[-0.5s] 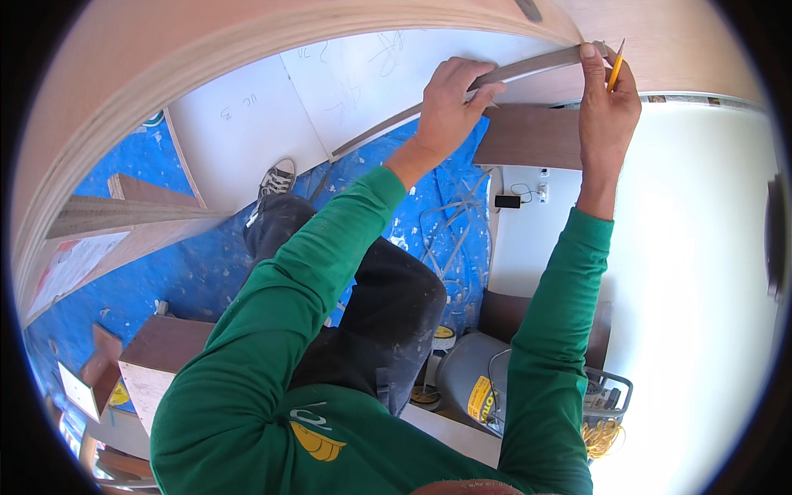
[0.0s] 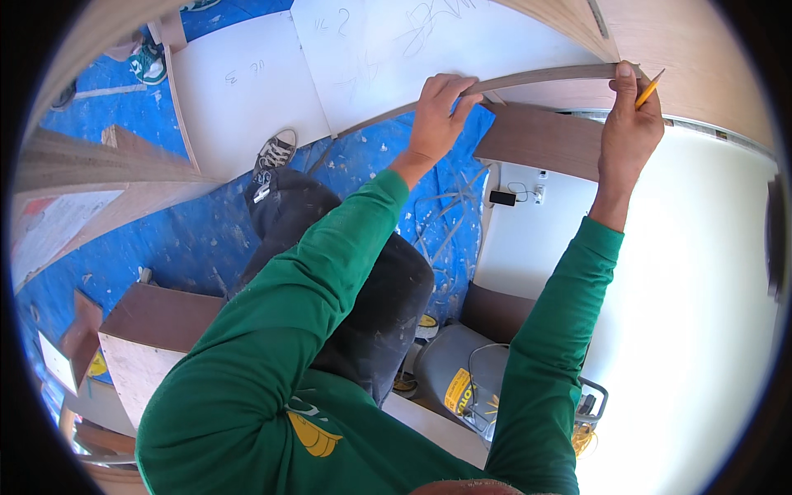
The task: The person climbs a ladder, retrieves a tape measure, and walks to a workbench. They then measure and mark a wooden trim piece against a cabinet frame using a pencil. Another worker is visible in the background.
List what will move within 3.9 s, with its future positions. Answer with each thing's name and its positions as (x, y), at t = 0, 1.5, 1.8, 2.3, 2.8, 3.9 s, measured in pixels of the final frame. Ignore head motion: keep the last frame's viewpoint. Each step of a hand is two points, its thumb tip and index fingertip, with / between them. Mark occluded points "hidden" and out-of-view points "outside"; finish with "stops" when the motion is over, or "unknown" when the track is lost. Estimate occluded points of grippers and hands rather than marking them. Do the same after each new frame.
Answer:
long thin wooden trim strip: (485, 85) (489, 84) (490, 85) (487, 84) (488, 86) (508, 81)
yellow pencil: (648, 90) (646, 89) (647, 91) (647, 89) (596, 176) hidden
right hand: (623, 64)/(618, 70) (623, 64)/(615, 71) (625, 65)/(616, 72) (623, 63)/(616, 71) (594, 194)/(594, 165) (453, 87)/(460, 76)

